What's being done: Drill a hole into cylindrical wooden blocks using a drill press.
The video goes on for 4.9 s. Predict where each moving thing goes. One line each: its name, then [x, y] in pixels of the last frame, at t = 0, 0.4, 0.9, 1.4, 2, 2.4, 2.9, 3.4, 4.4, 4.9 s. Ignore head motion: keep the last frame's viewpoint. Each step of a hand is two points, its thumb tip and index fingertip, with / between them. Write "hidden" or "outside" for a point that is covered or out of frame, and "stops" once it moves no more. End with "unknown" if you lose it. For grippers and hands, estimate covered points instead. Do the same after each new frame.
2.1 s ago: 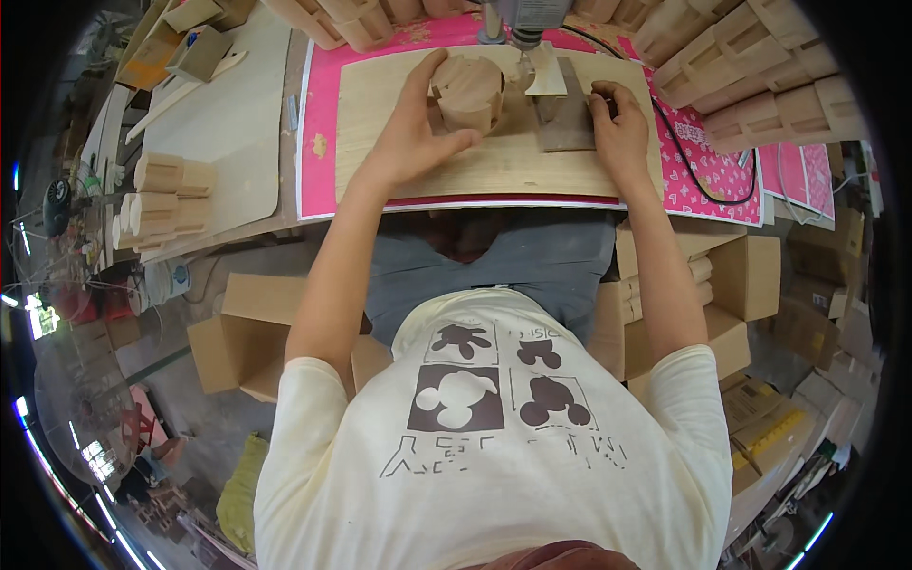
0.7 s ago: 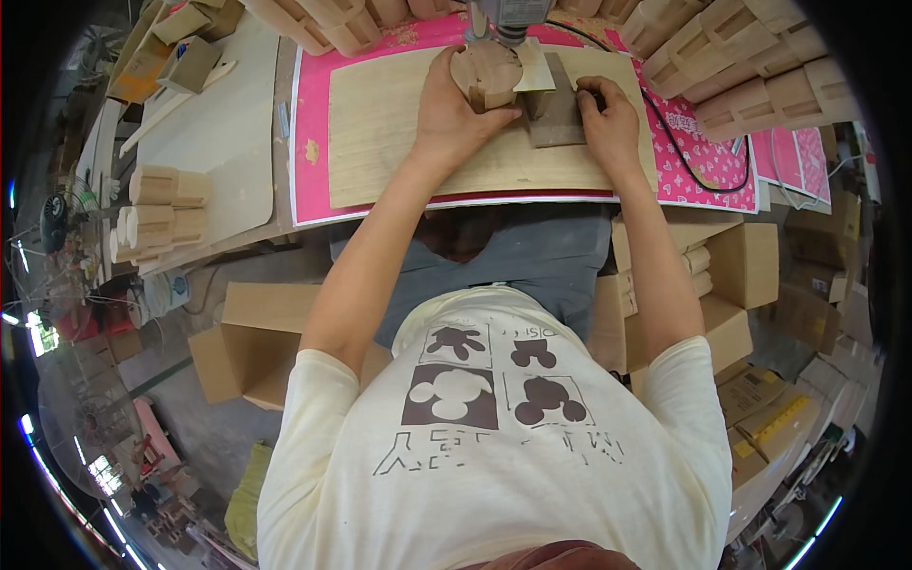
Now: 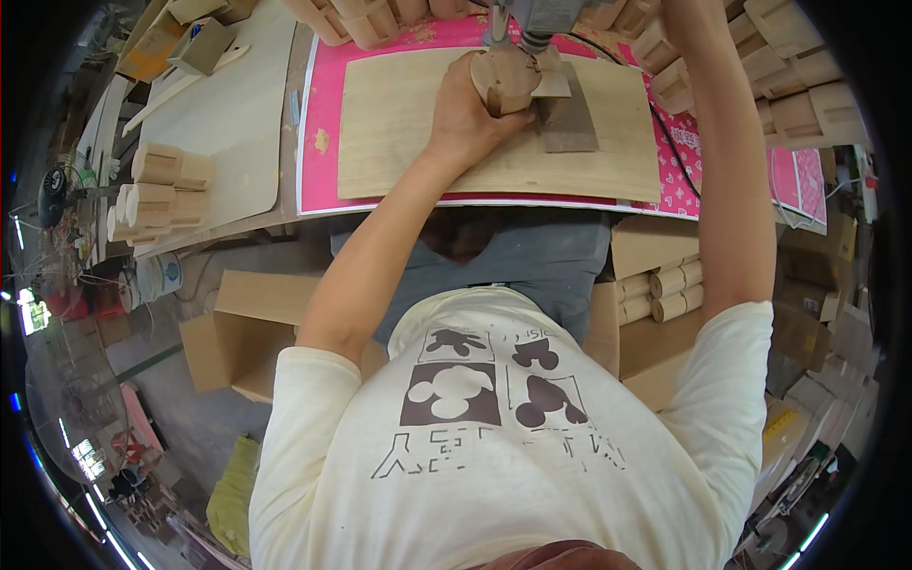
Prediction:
cylindrical wooden block: [504, 80] [506, 80] [503, 79] [491, 83] [527, 172] [596, 233] [644, 287] [630, 266] [638, 287] hidden
drill press feed lever with red knob: hidden [664, 42] hidden hidden hidden hidden hidden outside outside hidden
left hand: [531, 116]/[496, 59] [527, 115]/[490, 57] [531, 114]/[495, 58] [518, 123]/[478, 67] [548, 221]/[498, 136] [579, 232]/[574, 189] [509, 193]/[518, 176] [467, 180]/[471, 169] [429, 186]/[430, 171] [380, 178]/[361, 158]
right hand: outside [685, 30]/[656, 13] outside [622, 82]/[609, 74] [530, 217]/[556, 166] [575, 264]/[620, 232] [640, 288]/[632, 294] [623, 263]/[621, 272] [627, 280]/[620, 282] [565, 275]/[575, 294]

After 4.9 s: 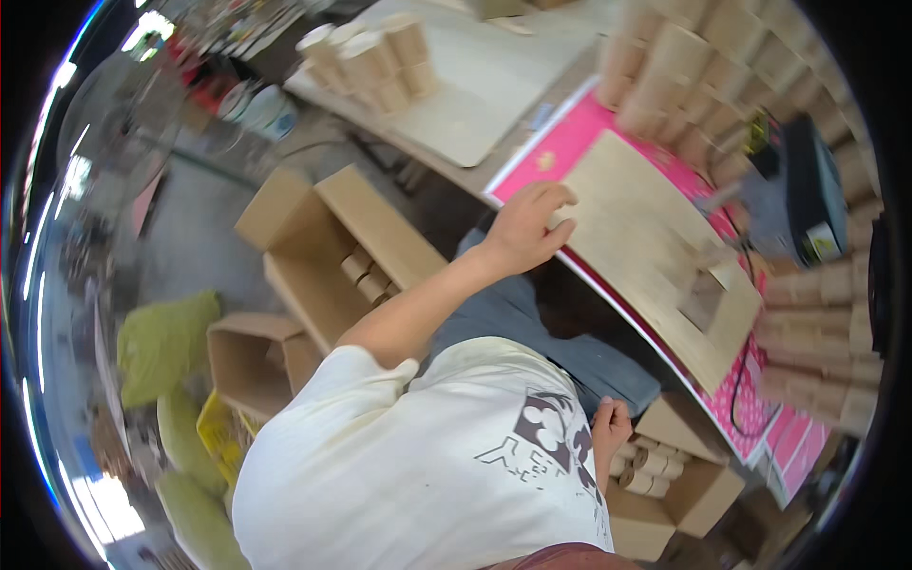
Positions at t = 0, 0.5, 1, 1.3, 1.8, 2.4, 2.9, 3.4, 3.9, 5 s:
cylindrical wooden block: [405, 40] [398, 48] [412, 38] [480, 38] [609, 200] [618, 199] stops
left hand: [564, 226]/[565, 201] [443, 59]/[420, 22] [428, 40]/[411, 21] [491, 69]/[480, 45] [612, 211]/[624, 170] [625, 241]/[612, 170] [626, 236]/[610, 179] stops
right hand: [605, 400]/[600, 419] [597, 373]/[595, 389] [599, 366]/[597, 382] [607, 355]/[606, 373] [615, 351]/[614, 370] [613, 348]/[610, 366] stops

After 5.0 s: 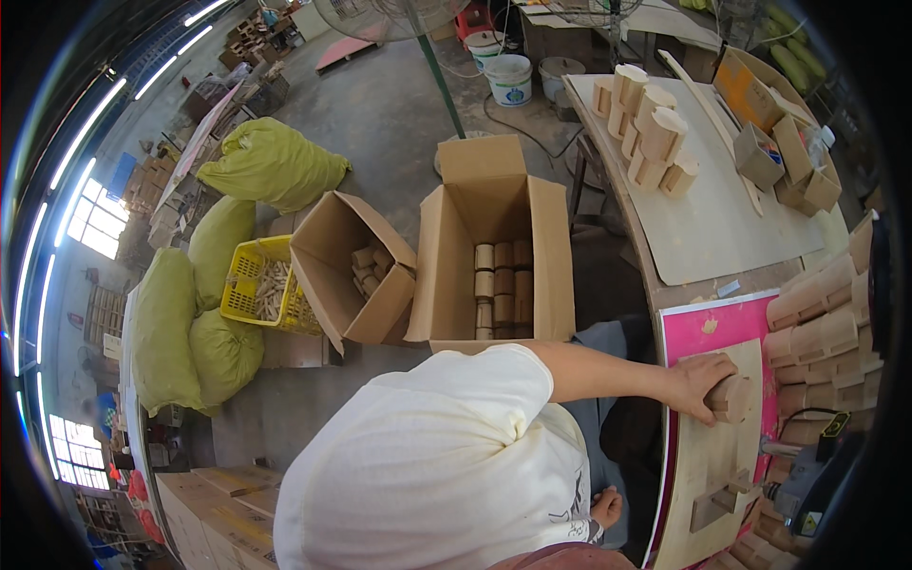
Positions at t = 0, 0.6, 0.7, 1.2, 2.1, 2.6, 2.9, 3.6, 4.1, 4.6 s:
cylindrical wooden block: [730, 398] [729, 398] [729, 398] [726, 393] [721, 384] [733, 438] [735, 445] [736, 453] stops
right hand: [614, 487]/[602, 496] [613, 487]/[601, 498] [614, 487]/[601, 498] [615, 487]/[602, 497] [596, 481]/[583, 485] [593, 478]/[582, 483] [594, 478]/[582, 482] [594, 477]/[583, 482] [649, 511]/[637, 512] unknown

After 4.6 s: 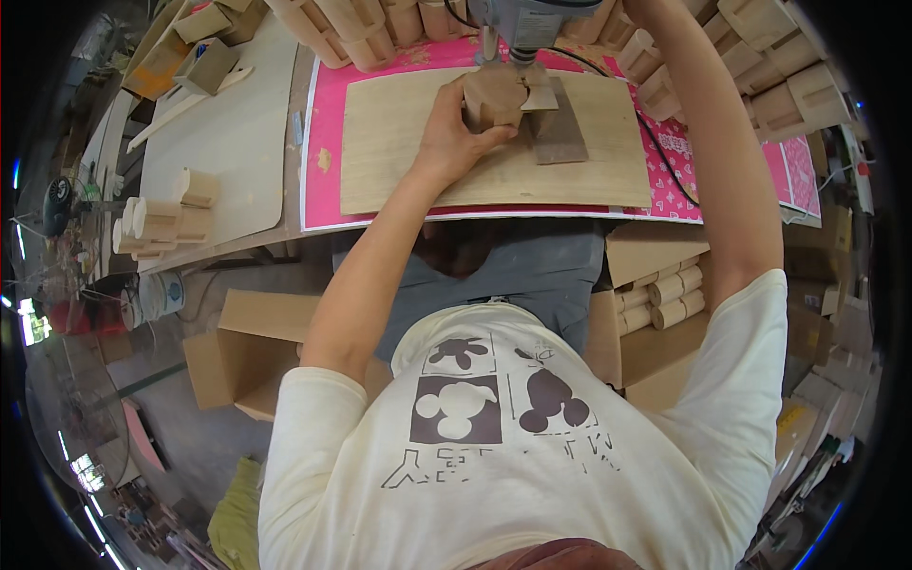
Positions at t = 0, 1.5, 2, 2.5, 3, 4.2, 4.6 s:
cylindrical wooden block: [496, 97] [470, 105] [465, 108] [490, 100] [494, 98] [519, 91] [523, 82]
left hand: [512, 132]/[475, 77] [482, 151]/[441, 110] [476, 144]/[437, 91] [499, 137]/[467, 79] [504, 136]/[475, 82] [527, 132]/[504, 80] [532, 127]/[509, 77]
right hand: outside [597, 73]/[591, 70] [581, 107]/[582, 98] unknown

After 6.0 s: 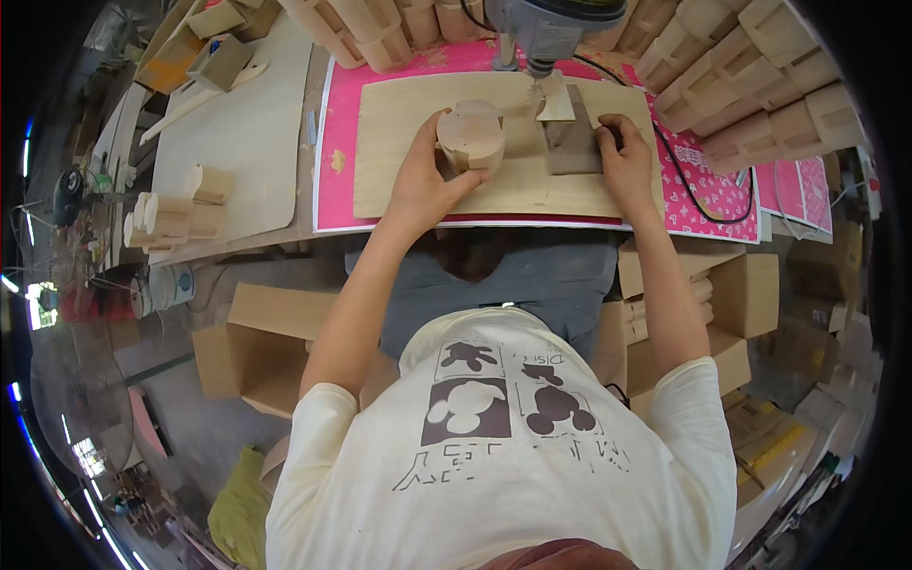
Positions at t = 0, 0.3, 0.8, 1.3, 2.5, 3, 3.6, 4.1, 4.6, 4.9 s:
cylindrical wooden block: [470, 137] [493, 114] [507, 108] [512, 108] [540, 89] [540, 84] [471, 112] [466, 127] [459, 141] [469, 134]
left hand: [482, 174]/[445, 113] [506, 155]/[471, 95] [520, 150]/[481, 91] [525, 143]/[492, 83] [550, 134]/[520, 75] [552, 131]/[519, 77] [491, 149]/[449, 99] [486, 160]/[450, 110] [469, 179]/[445, 132] [468, 176]/[448, 128]
right hand: [601, 128]/[600, 119] [601, 131]/[599, 121] [603, 131]/[601, 121] [657, 19]/[628, 15] outside [662, 71]/[642, 72] [656, 118]/[649, 114] [569, 251]/[562, 247] [535, 248]/[528, 245] [516, 244]/[510, 241]

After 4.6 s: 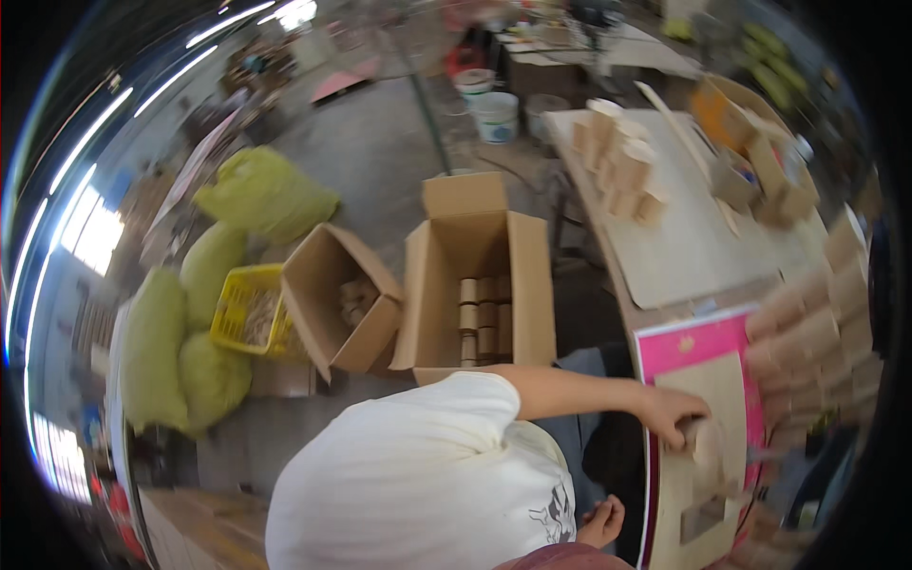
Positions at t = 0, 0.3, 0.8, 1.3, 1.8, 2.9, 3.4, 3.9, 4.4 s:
cylindrical wooden block: [698, 435] [702, 439] [702, 443] [703, 443] [697, 444] [646, 504] [644, 517] outside outside
left hand: [673, 450]/[702, 419] [672, 446]/[704, 420] [673, 448]/[706, 424] [673, 448]/[706, 423] [672, 450]/[703, 422] [638, 506]/[662, 502] [622, 520]/[681, 492] [677, 435]/[695, 422] [668, 425]/[684, 413]
right hand: [606, 503]/[607, 496] [606, 486]/[607, 480] [599, 488]/[599, 482] [595, 488]/[597, 483] [591, 495]/[591, 491] [627, 503]/[660, 503] [604, 510]/[648, 524] outside outside

